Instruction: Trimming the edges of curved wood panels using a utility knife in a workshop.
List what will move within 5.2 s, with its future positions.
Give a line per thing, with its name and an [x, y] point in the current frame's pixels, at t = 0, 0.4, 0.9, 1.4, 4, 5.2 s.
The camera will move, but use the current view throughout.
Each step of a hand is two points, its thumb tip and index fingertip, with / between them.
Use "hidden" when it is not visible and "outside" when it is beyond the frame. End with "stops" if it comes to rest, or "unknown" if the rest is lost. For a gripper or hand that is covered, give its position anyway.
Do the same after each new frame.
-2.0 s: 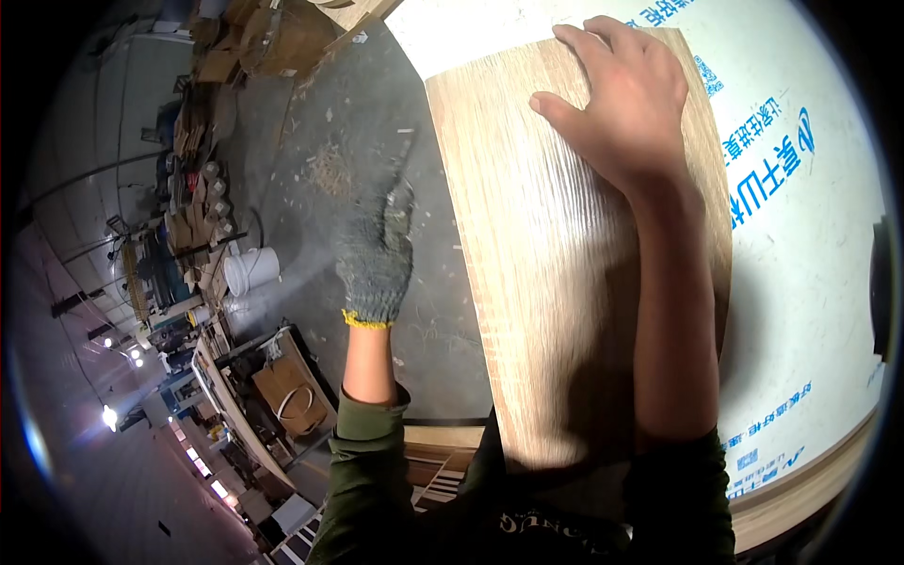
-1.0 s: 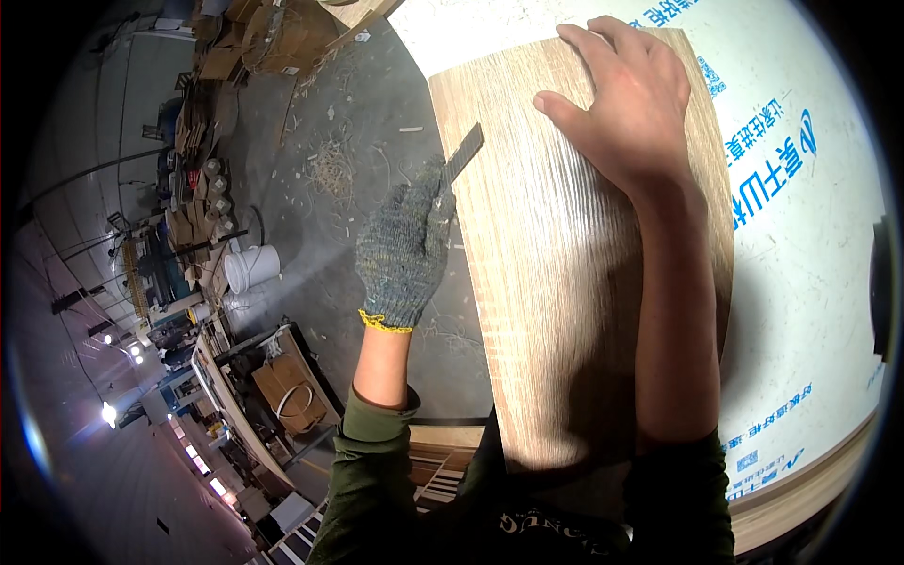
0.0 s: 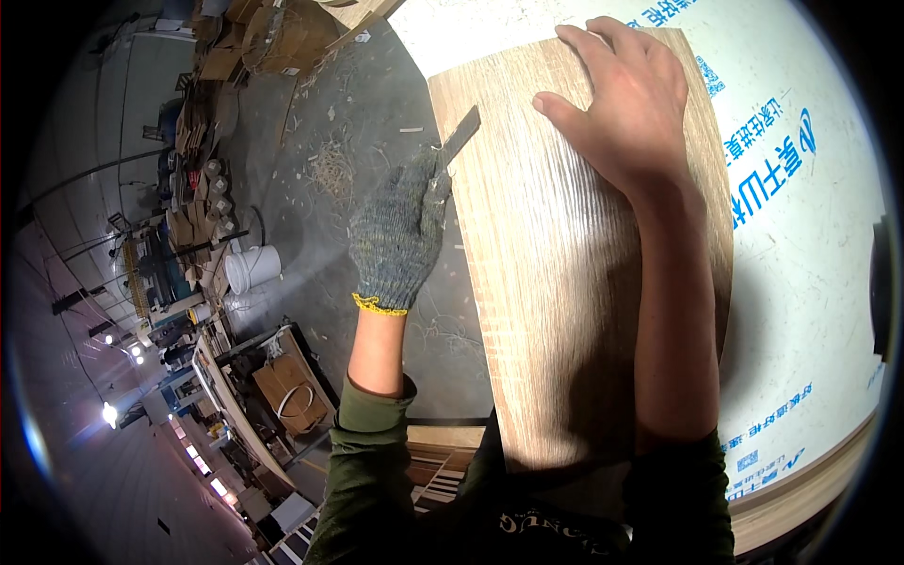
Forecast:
orange and black utility knife: [435, 174] [428, 166] [384, 120] [396, 215] [413, 177] [403, 122]
left hand: [436, 197]/[427, 156] [430, 186]/[420, 148] [396, 123]/[381, 106] [386, 184]/[396, 173] [437, 156]/[428, 129] [433, 95]/[428, 74]

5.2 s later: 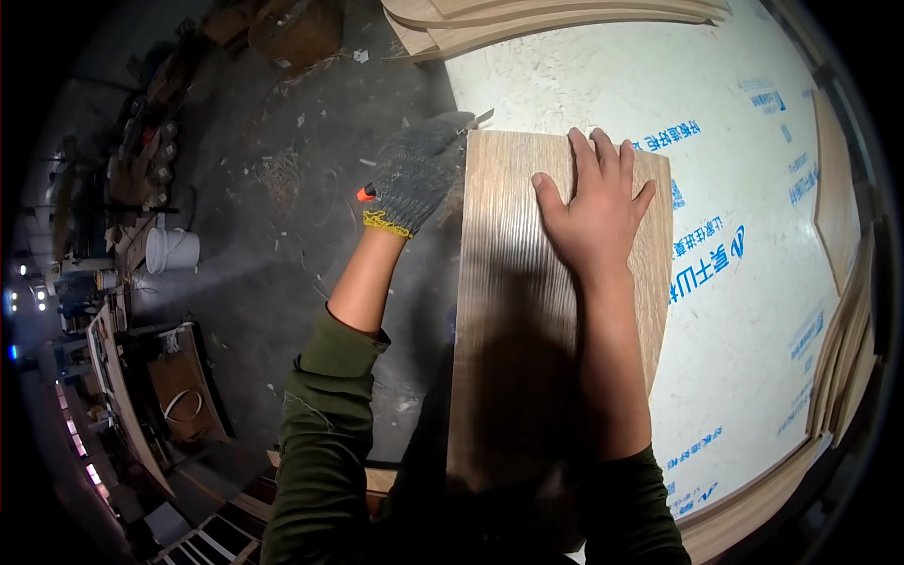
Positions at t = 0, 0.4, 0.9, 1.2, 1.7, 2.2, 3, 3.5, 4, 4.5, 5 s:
wood panel with one rounded corner: [555, 304] [557, 305] [561, 313] [578, 335] [616, 365] [578, 385] [588, 326] [586, 326] [585, 329] [585, 336] [575, 333]
orange and black utility knife: [424, 155] [425, 167] [429, 228] [476, 381] [437, 380] [424, 286] [419, 192] [409, 228] [395, 218] [446, 428] [385, 207]
left hand: [461, 143]/[461, 123] [462, 153]/[472, 127] [439, 226]/[436, 205] [505, 373]/[494, 341] [428, 350]/[430, 321] [422, 275]/[424, 248] [428, 173]/[431, 150] [417, 208]/[405, 186] [423, 202]/[422, 176] [477, 419]/[502, 402] [422, 182]/[433, 153]
right hand: [551, 181]/[582, 139] [548, 180]/[577, 136] [603, 293]/[656, 250] [584, 331]/[606, 288] [502, 209]/[512, 154] [498, 228]/[506, 206] [654, 343]/[686, 323] [652, 345]/[687, 323] [652, 343]/[682, 322] stops

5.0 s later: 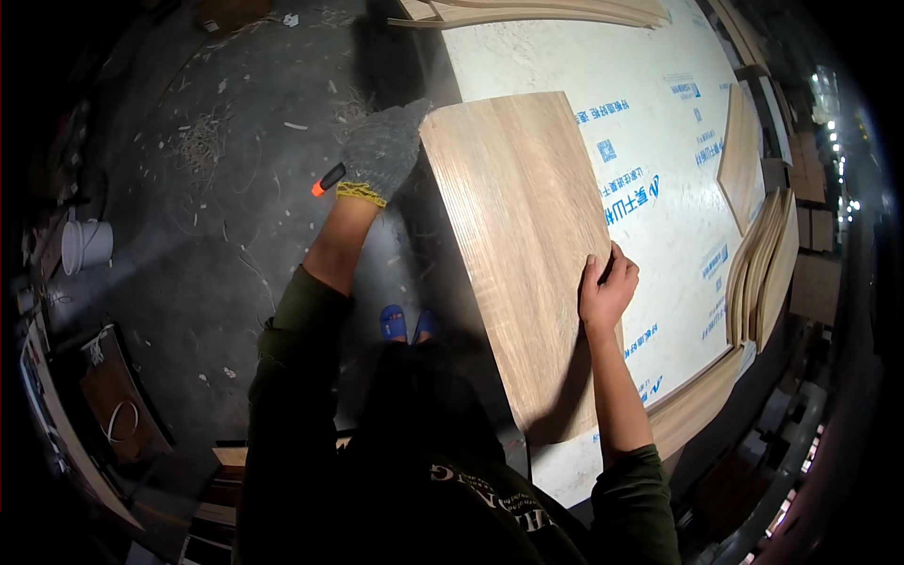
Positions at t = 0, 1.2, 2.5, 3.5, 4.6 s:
orange and black utility knife: [373, 150] [402, 339] [407, 240] [389, 146] [440, 324]
left hand: [411, 128]/[423, 105] [384, 292]/[390, 279] [439, 226]/[453, 204] [421, 145]/[436, 120] [452, 296]/[461, 274]
right hand: [592, 261]/[614, 246] [458, 246]/[472, 185] [530, 226]/[535, 194] [542, 223]/[548, 196] [572, 260]/[598, 238]

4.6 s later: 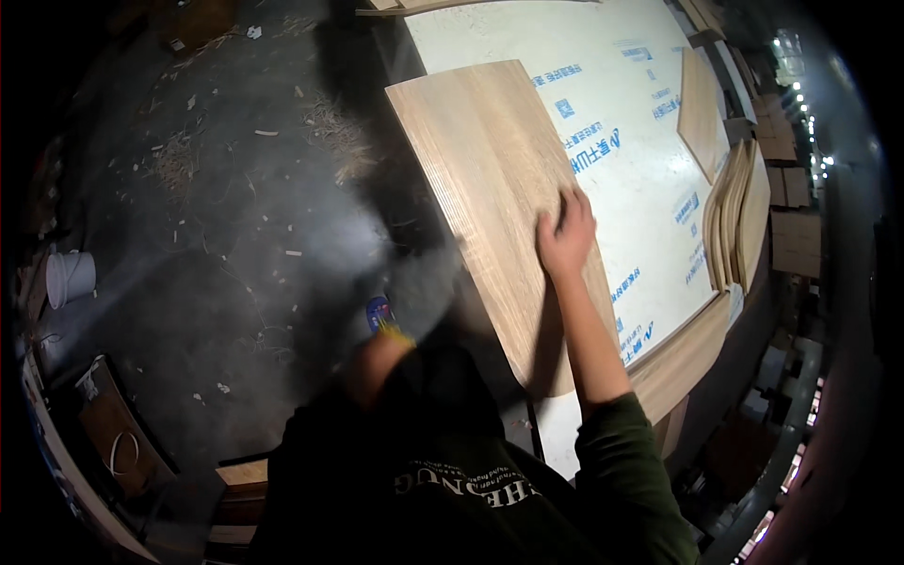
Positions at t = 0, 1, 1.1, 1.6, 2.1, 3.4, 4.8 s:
wood panel with one rounded corner: [508, 219] [516, 243] [503, 239] [507, 241] [516, 289] hidden [514, 221]
orange and black utility knife: [424, 287] [425, 320] [412, 274] [427, 377] [412, 376] [406, 357] [363, 256]
left hand: [433, 258]/[438, 234] [460, 305]/[456, 292] [438, 266]/[446, 247] [449, 364]/[458, 347] [441, 362]/[446, 344] [433, 371]/[447, 356] [376, 257]/[378, 231]
right hand: [544, 214]/[565, 191] [562, 325]/[596, 310] [555, 320]/[590, 303] [555, 315]/[592, 300] [550, 361]/[546, 354] unknown

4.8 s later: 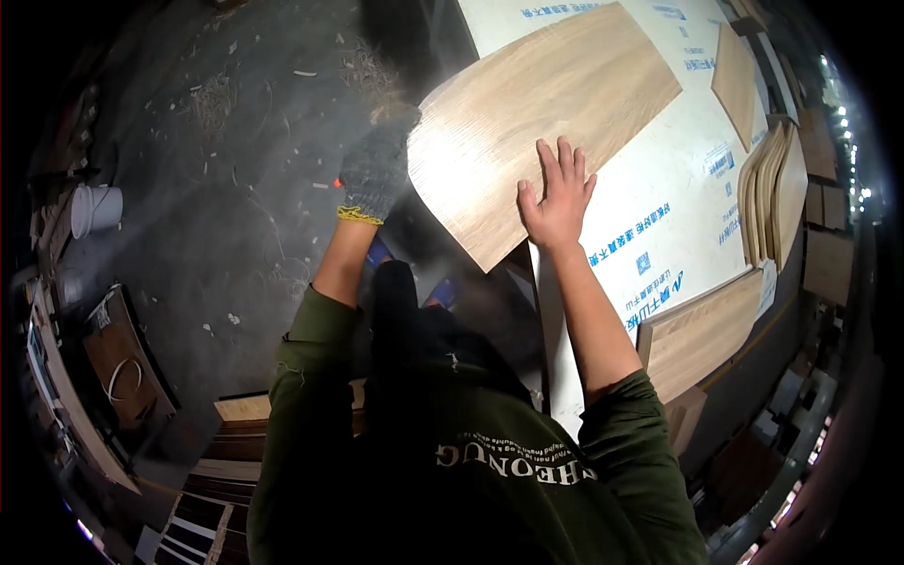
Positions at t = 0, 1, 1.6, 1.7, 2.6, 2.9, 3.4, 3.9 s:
wood panel with one rounded corner: [537, 124] [534, 123] [538, 124] [540, 124] [543, 124] [542, 120] [543, 114] [571, 164]
orange and black utility knife: [381, 150] [435, 294] [484, 323] [470, 307] [396, 336] [416, 348] [395, 234] [413, 177]
left hand: [394, 151]/[400, 127] [433, 262]/[428, 247] [511, 320]/[522, 305] [479, 301]/[484, 280] [390, 296]/[401, 291] [424, 338]/[423, 342] [413, 220]/[405, 199] [424, 176]/[415, 161]
right hand: [522, 184]/[542, 146] [519, 181]/[539, 141] [522, 182]/[541, 142] [523, 183]/[543, 143] [501, 200]/[534, 151] [429, 222]/[431, 164] [488, 263]/[458, 224] [450, 279]/[439, 230]

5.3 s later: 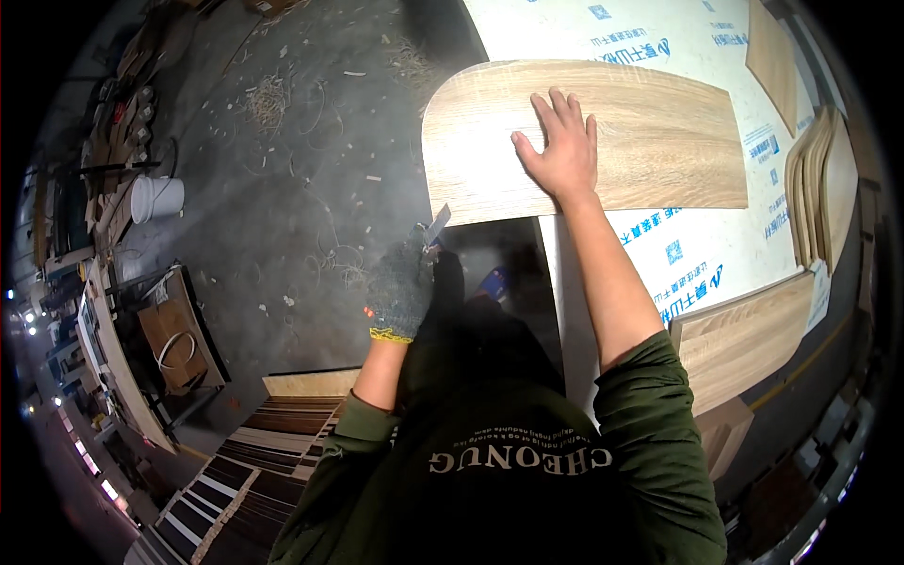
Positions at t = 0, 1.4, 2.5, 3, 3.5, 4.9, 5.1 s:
wood panel with one rounded corner: [582, 138] [585, 141] [585, 141] [584, 141] [584, 142] [556, 124] [596, 148]
orange and black utility knife: [410, 263] [404, 197] [399, 177] [400, 161] [389, 169] [333, 282] [368, 317]
left hand: [431, 254]/[420, 232] [429, 193]/[415, 174] [423, 172]/[410, 157] [424, 156]/[410, 149] [413, 164]/[402, 147] [329, 270]/[322, 262] [377, 320]/[374, 310]
right hand: [518, 136]/[538, 98] [519, 139]/[538, 100] [521, 140]/[538, 101] [521, 140]/[538, 102] [522, 140]/[538, 103] [491, 130]/[502, 90] [494, 144]/[527, 102]

